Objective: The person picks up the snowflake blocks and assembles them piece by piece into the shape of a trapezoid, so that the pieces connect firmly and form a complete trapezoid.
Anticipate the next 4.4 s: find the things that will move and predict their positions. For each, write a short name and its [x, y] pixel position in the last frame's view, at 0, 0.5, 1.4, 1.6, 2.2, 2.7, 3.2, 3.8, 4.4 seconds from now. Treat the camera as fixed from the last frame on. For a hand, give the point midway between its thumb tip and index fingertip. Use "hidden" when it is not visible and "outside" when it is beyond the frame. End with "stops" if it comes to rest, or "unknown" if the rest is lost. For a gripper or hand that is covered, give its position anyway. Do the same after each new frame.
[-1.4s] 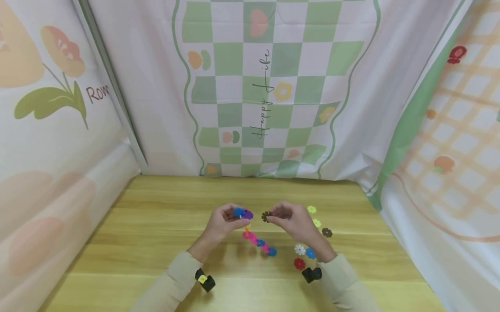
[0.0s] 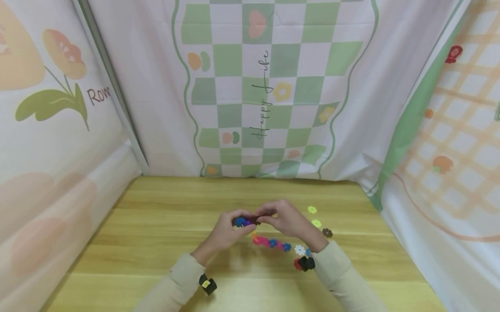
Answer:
white snowflake block: [300, 250] [300, 250] [299, 247] [297, 243] [272, 222] [261, 222] [260, 222] [257, 222] [254, 222]
right hand: [266, 219] [291, 225] [308, 249] [308, 242] [284, 220] [274, 220] [272, 220] stops

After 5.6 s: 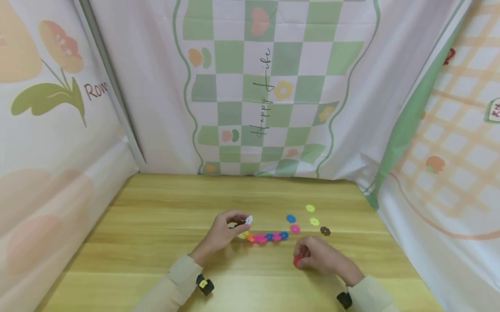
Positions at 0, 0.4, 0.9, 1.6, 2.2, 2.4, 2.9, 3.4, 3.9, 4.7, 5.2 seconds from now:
red snowflake block: [298, 260] [273, 226] [264, 220] [262, 222] stops
blue snowflake block: [311, 251] [311, 251] [311, 251] [311, 251] [311, 251] [311, 251] [310, 251] [293, 227] [271, 219] [269, 220] [268, 221]
right hand: [305, 261] [285, 226] [275, 218] [270, 222] [271, 219] [292, 220] [319, 255] [304, 226] [283, 217] stops

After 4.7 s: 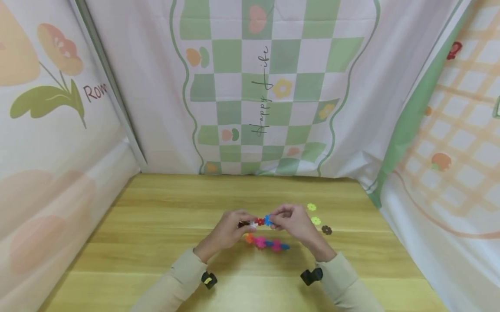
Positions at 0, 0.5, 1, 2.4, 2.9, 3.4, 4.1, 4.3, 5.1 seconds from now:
red snowflake block: [260, 222] [259, 222] [257, 221] [253, 215] [251, 215] stops
blue snowflake block: [268, 220] [267, 222] [264, 221] [259, 211] [257, 211] stops
blue snowflake block: [320, 244] [320, 244] [320, 244] [319, 243] [306, 231] [276, 208] [261, 207] stops
left hand: [268, 225] [268, 227] [267, 225] [272, 214] [271, 214] [271, 212] [270, 213] stops
right hand: [280, 218] [280, 218] [277, 217] [329, 245] [318, 232] [288, 208] [273, 207] [272, 207] [303, 206]

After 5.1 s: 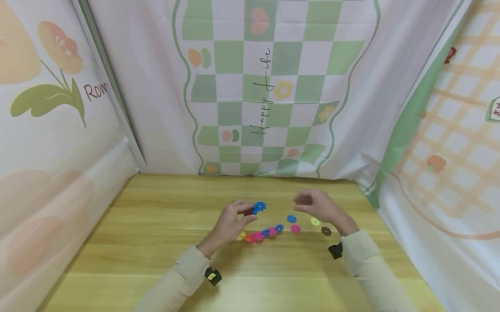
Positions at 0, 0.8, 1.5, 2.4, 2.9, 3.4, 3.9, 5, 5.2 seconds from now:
multicolored snowflake block chain: [248, 237] [248, 237] [249, 238] [249, 237] [250, 237] [258, 239] [258, 243] stops
red snowflake block: [249, 212] [248, 212] [250, 213] [252, 214] [253, 213] [254, 219] [254, 224] stops
pink snowflake block: [295, 229] [294, 226] [276, 198] [274, 205] [274, 205] [270, 208] [262, 204] stops
blue snowflake block: [291, 218] [291, 218] [291, 218] [291, 218] [291, 218] [291, 218] [291, 218] [287, 200] [281, 195]
left hand: [267, 212] [267, 212] [270, 212] [272, 213] [273, 213] [279, 211] [275, 207] stops
right hand: [303, 206] [304, 226] [286, 195] [284, 200] [283, 201] [281, 202] [302, 196] [297, 201] [290, 195]

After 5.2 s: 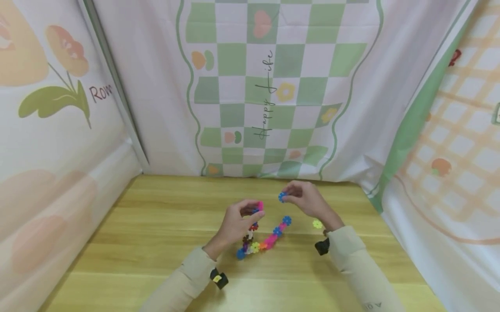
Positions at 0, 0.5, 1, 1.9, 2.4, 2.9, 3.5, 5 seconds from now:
multicolored snowflake block chain: [259, 246] [259, 247] [258, 245] [259, 247] [259, 249] [259, 257] [260, 256] [261, 263]
brown snowflake block: [247, 240] [246, 240] [247, 241] [247, 241] [246, 242] [245, 243] [246, 246] [248, 259]
white snowflake block: [250, 234] [250, 234] hidden hidden hidden [247, 236] [248, 238] [249, 250]
red snowflake block: [254, 226] [254, 227] [254, 226] [254, 226] [254, 227] [251, 229] [250, 229] [249, 240]
blue snowflake block: hidden hidden hidden hidden hidden hidden [251, 222] [250, 232]
blue snowflake block: [255, 211] hidden hidden hidden hidden hidden [254, 216] [250, 224]
pink snowflake block: [260, 206] [260, 207] [260, 208] [261, 208] [261, 208] [258, 206] [255, 207] [251, 215]
blue snowflake block: [283, 197] [266, 196] [262, 201] [263, 200] [262, 201] [259, 199] [256, 199] [252, 208]
brown snowflake block: [327, 232] [327, 232] [327, 232] [327, 232] [327, 232] [327, 232] [327, 233] [259, 213]
left hand: [274, 208] [274, 208] [275, 208] [274, 208] [274, 208] [270, 206] [269, 206] [260, 206]
right hand: [292, 197] [277, 196] [274, 199] [274, 201] [274, 202] [321, 198] [337, 235] [268, 217]

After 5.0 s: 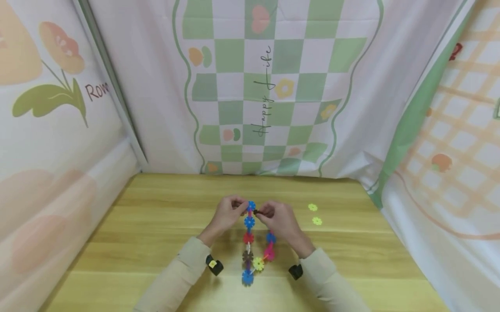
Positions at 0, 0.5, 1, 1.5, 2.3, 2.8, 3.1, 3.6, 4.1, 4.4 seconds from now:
multicolored snowflake block chain: [261, 261] [262, 261] [263, 262] [267, 260] [267, 260] [266, 259] [267, 259] [267, 260] [274, 257] [277, 257]
brown snowflake block: [248, 257] [248, 257] [252, 258] [256, 258] [255, 259] [253, 257] [254, 258] [254, 258] [262, 257] [264, 259]
white snowflake block: [248, 248] [249, 248] [253, 249] [255, 248] [253, 249] [252, 249] [252, 249] [251, 249] [259, 250] [260, 251]
blue snowflake block: [251, 206] [251, 206] [252, 206] [249, 206] [241, 208] [238, 209] [238, 209] [239, 209] [239, 211] [238, 214]
brown snowflake block: [258, 211] [257, 211] [256, 211] [256, 213] [249, 214] [247, 214] [248, 214] [247, 215] hidden hidden
yellow snowflake block: [317, 221] [317, 221] [317, 221] [317, 221] [315, 221] [278, 218] [261, 216] [252, 217] stops
left hand: [259, 204] [259, 204] [260, 205] [265, 210] [259, 212] [257, 212] [256, 213] [256, 214] [260, 211] [263, 216]
right hand: [268, 215] [266, 213] [265, 212] [275, 213] [326, 222] [290, 215] [273, 214] [263, 214] [263, 213] [277, 207]

